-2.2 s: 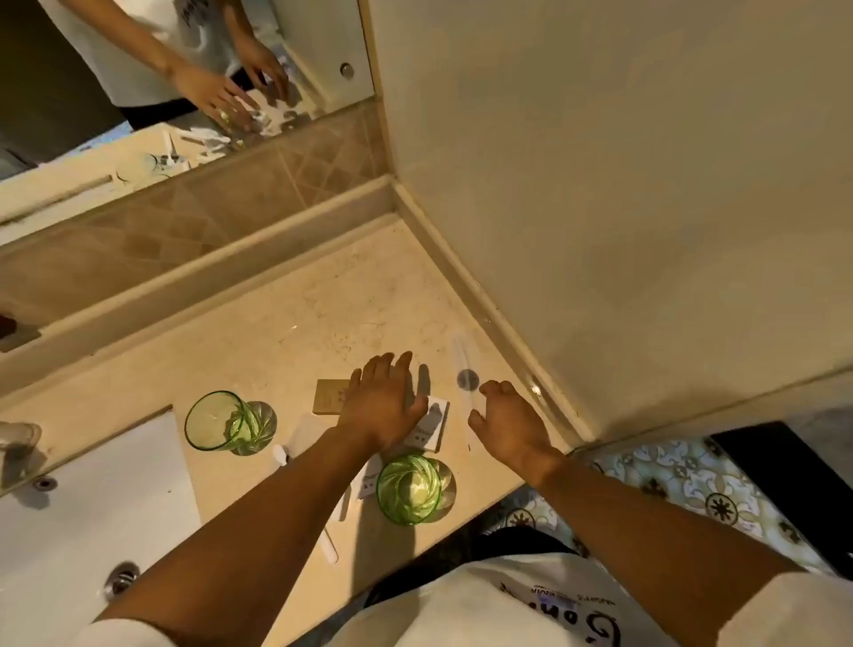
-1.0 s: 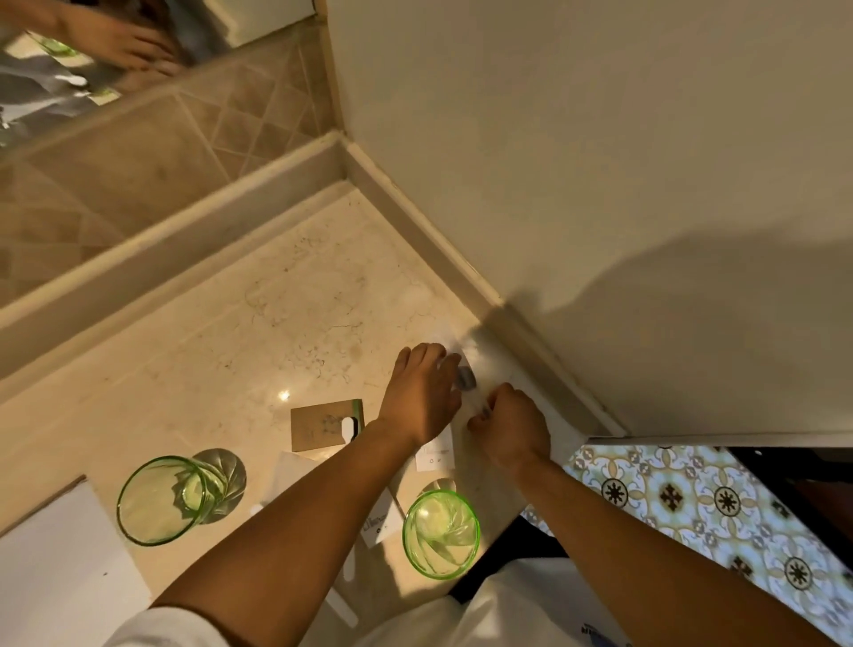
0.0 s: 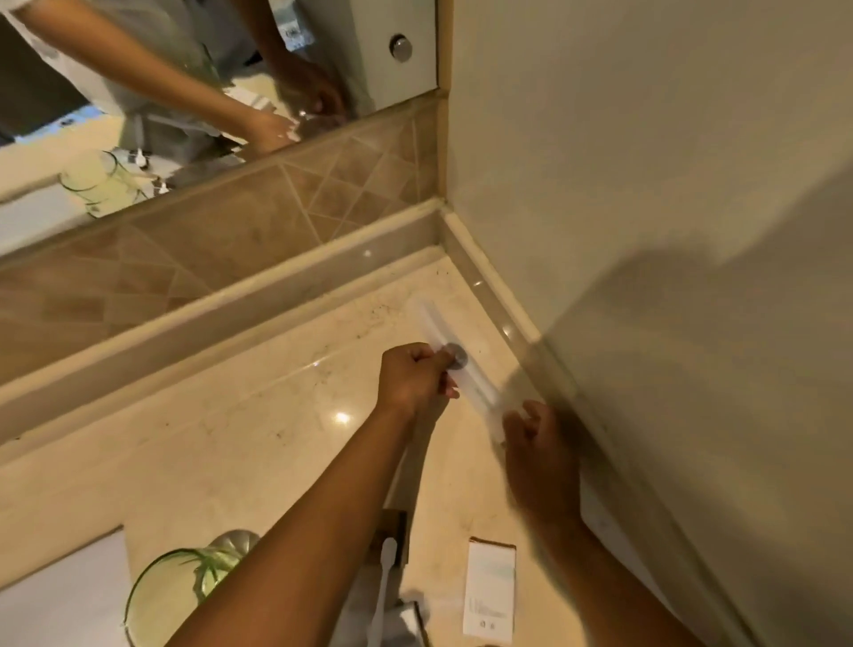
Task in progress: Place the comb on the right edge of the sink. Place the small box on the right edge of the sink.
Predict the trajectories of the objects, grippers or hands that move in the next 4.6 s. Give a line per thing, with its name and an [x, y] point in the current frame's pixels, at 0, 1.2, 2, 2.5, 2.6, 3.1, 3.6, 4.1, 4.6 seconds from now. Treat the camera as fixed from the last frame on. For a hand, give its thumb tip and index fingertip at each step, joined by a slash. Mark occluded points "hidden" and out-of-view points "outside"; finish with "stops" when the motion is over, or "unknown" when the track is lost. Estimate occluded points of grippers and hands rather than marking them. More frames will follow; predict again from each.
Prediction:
comb in translucent sleeve with gray dot: [464, 367] [461, 311] [460, 304] stops
left hand: [451, 353]/[449, 371] [449, 295]/[429, 325] [454, 310]/[447, 277] [457, 304]/[449, 270] [457, 304]/[449, 270] [462, 307]/[449, 267] [421, 433]/[403, 391] [385, 630]/[374, 586] outside/[423, 611]
right hand: [508, 414]/[513, 405] [485, 345]/[476, 363] [443, 375]/[469, 339] [438, 373]/[474, 336] [438, 370]/[476, 333] [446, 371]/[480, 331] [487, 467]/[482, 434] [472, 578]/[458, 565] [482, 595]/[479, 595]

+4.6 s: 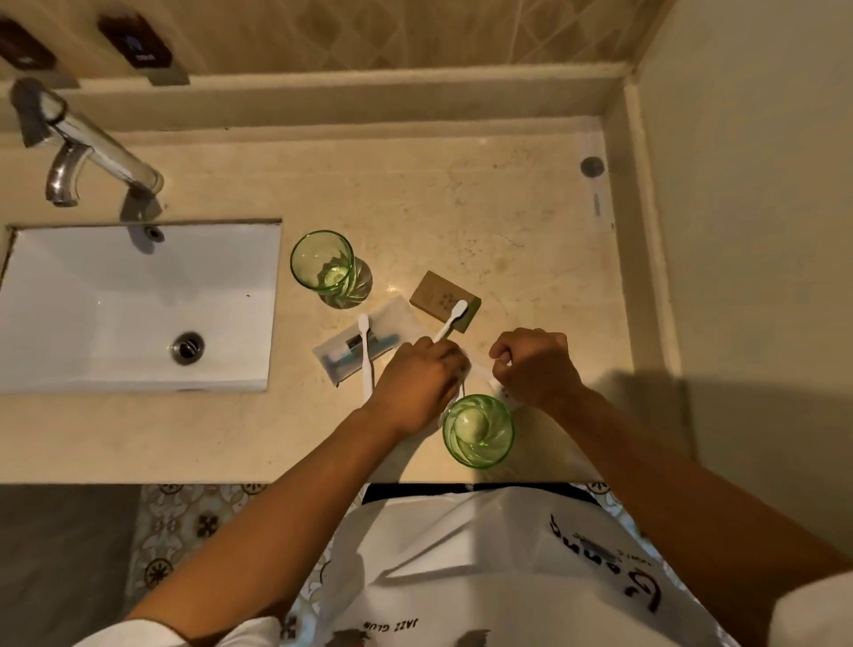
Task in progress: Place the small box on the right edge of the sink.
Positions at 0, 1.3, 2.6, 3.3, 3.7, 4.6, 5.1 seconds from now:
comb in translucent sleeve with gray dot: hidden [491, 331] [545, 184] [549, 182] [550, 182] stops
left hand: [456, 377]/[466, 362] [453, 310]/[438, 293] [531, 164]/[525, 174] [545, 172]/[546, 156] [553, 179]/[552, 152] [542, 170]/[537, 149] [477, 244]/[472, 236]
right hand: [512, 371]/[508, 373] [527, 348]/[527, 340] [540, 205]/[552, 199] [532, 225]/[551, 214] [524, 230]/[551, 211] [538, 232]/[561, 211] [521, 298]/[521, 279]

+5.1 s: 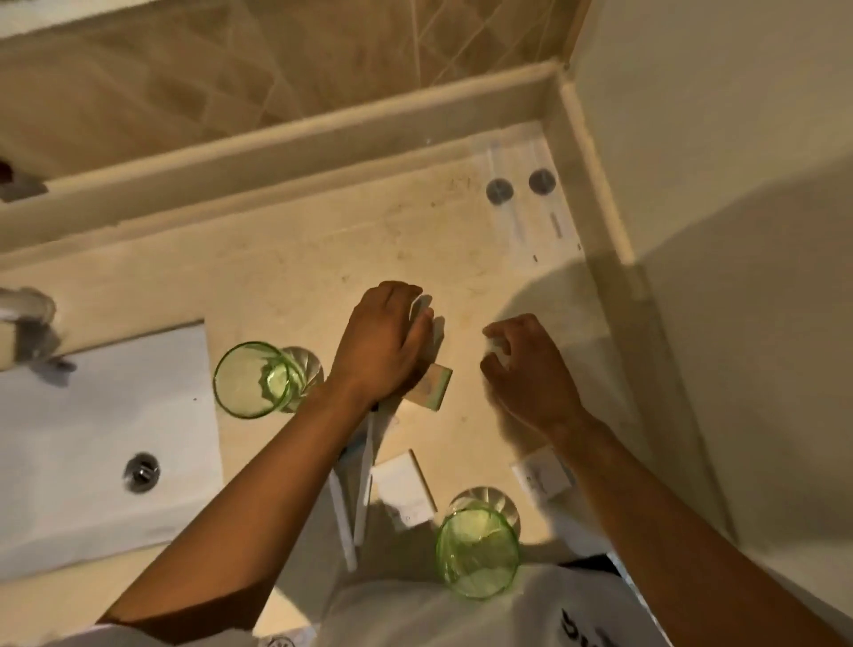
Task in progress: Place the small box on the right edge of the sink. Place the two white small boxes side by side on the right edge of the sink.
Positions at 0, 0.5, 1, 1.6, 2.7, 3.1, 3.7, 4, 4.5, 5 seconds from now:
small white box: [403, 490] [403, 490] [410, 491] [409, 391] [440, 167] stops
small white box: [542, 474] [542, 474] [542, 474] [542, 474] [542, 474] [542, 474] [542, 474] [542, 474] [554, 468] [529, 413]
left hand: [424, 315]/[417, 302] [384, 440]/[385, 423] [389, 514]/[381, 488] [400, 421]/[383, 387] [434, 189]/[431, 166] [436, 187]/[424, 158] [473, 303]/[479, 286] [517, 385]/[524, 380] [532, 481]/[552, 440] [501, 427]/[515, 390]
right hand: [490, 361]/[485, 337] [457, 427]/[447, 400] [401, 469]/[400, 450] [416, 398]/[415, 337] [447, 194]/[455, 156] [443, 192]/[456, 152] [498, 293]/[498, 258] [557, 388]/[562, 361] [544, 492]/[584, 460] [535, 416]/[559, 381]

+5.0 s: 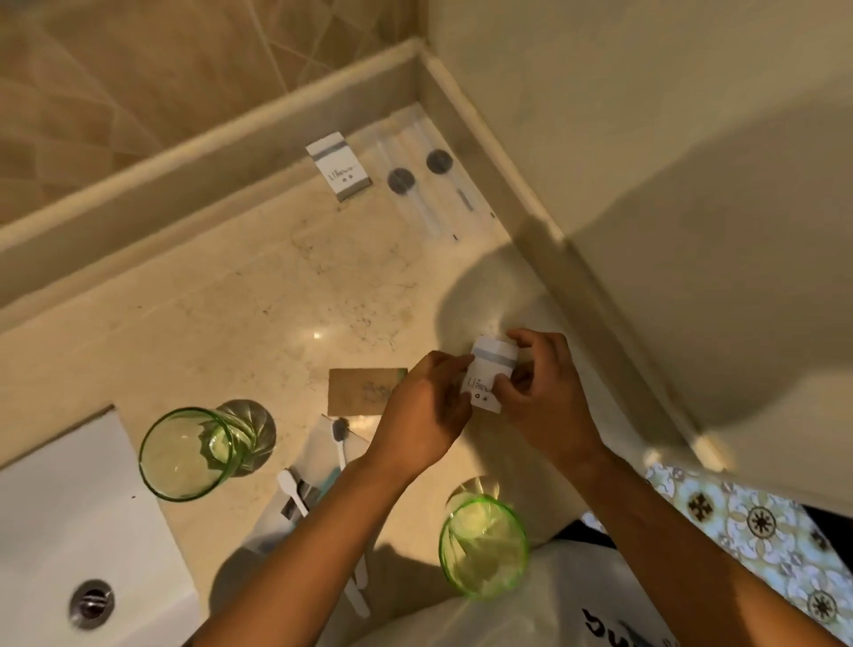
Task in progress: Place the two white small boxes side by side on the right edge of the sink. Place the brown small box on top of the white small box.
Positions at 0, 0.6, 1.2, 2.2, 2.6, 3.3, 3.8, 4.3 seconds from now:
small white box: [339, 165] [339, 165] [339, 165] [328, 155] [326, 151] [332, 163] stops
small white box: [489, 372] [332, 248] [315, 222] [299, 178] [298, 172] [301, 180] stops
small brown box with green edge: [367, 391] [367, 391] [367, 391] [367, 391] [367, 391] [369, 371] [353, 331] [303, 183]
left hand: [466, 393]/[469, 354] [332, 263]/[309, 230] [321, 242]/[292, 207] [309, 199]/[293, 171] [315, 206]/[265, 150] [347, 388]/[332, 358] [337, 330]/[315, 309] [287, 215]/[264, 183]
right hand: [495, 372]/[507, 331] [332, 259]/[331, 227] [339, 224]/[329, 182] [329, 172]/[327, 149] [328, 167]/[331, 140] [382, 392]/[379, 345] [383, 354]/[367, 303] [336, 202]/[322, 162]

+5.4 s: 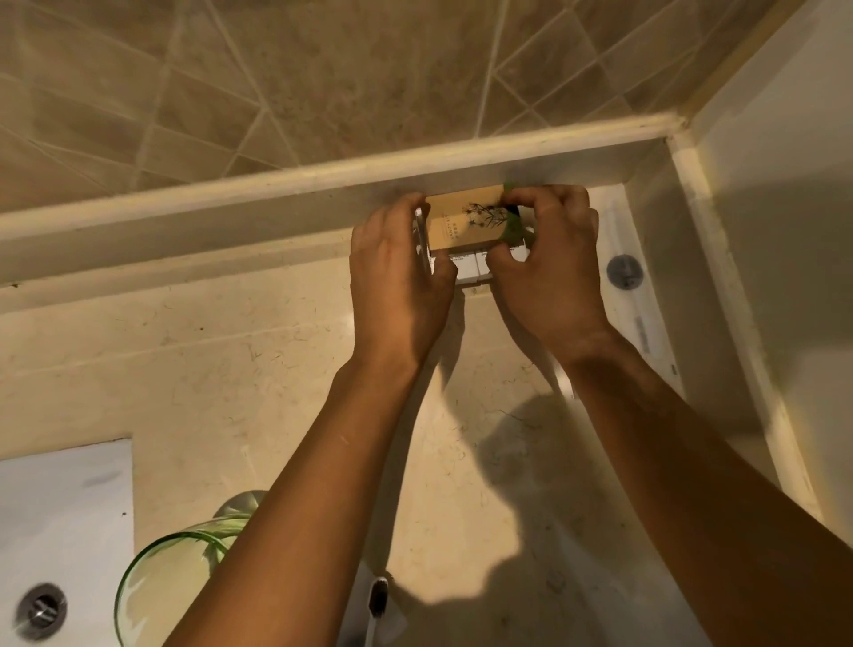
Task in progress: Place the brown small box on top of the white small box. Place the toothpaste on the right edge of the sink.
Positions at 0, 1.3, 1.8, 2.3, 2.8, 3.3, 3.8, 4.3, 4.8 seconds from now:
translucent toiletry packet with black label: hidden outside outside [360, 618] [406, 540] [398, 474] [379, 353] [381, 327] [386, 304]
left hand: [440, 253]/[421, 195] outside outside outside [341, 608]/[324, 565] [354, 470]/[347, 449] [354, 357]/[344, 329] [349, 359]/[357, 319] [373, 384]/[369, 334]
right hand: [492, 244]/[507, 198] [359, 633]/[332, 574] [352, 613]/[356, 583] [383, 569]/[384, 579] [439, 550]/[439, 528] [403, 486]/[394, 479] [374, 358]/[397, 353] [403, 351]/[416, 313] [402, 370]/[390, 315]

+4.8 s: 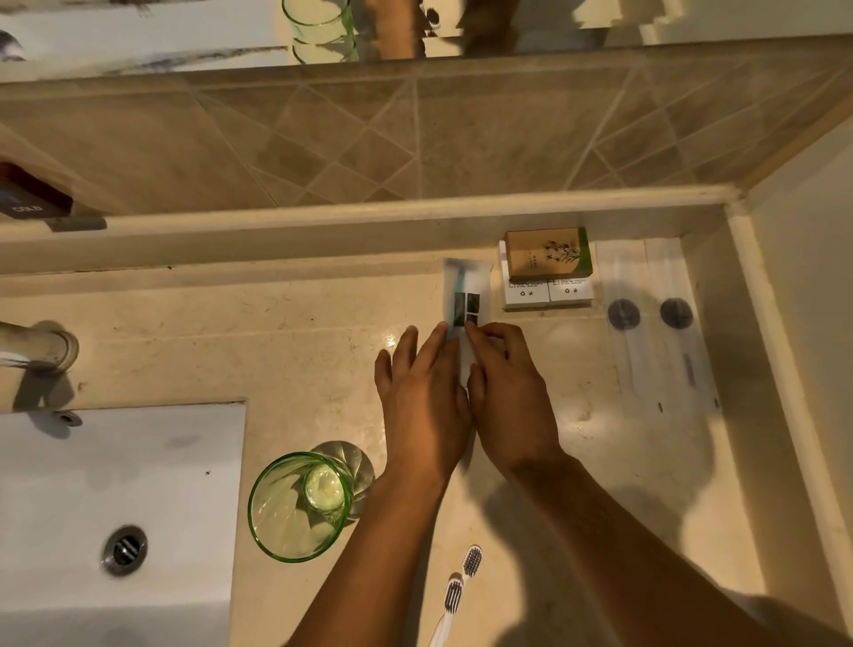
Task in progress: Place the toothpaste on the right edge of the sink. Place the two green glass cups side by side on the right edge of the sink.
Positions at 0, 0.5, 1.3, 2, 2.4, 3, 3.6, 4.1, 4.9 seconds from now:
translucent toiletry packet with black label: [467, 315] [467, 300] [470, 293] stops
green glass cup: [303, 503] [303, 503] [303, 503] [303, 503] [309, 497] [340, 360] [371, 270] [373, 259] [367, 270]
left hand: [453, 379]/[451, 338] [455, 362]/[454, 318] [454, 368]/[443, 323] [217, 559]/[199, 512] [280, 549]/[260, 508] [329, 399]/[301, 366] [365, 314]/[336, 277] [375, 302]/[341, 267] [407, 530]/[430, 518]
right hand: [475, 372]/[471, 324] [481, 343]/[475, 307] [486, 358]/[474, 327] [364, 530]/[347, 451] [313, 545]/[309, 457] [356, 402]/[370, 334] [386, 310]/[401, 257] [394, 298]/[408, 245] [491, 483]/[485, 451]

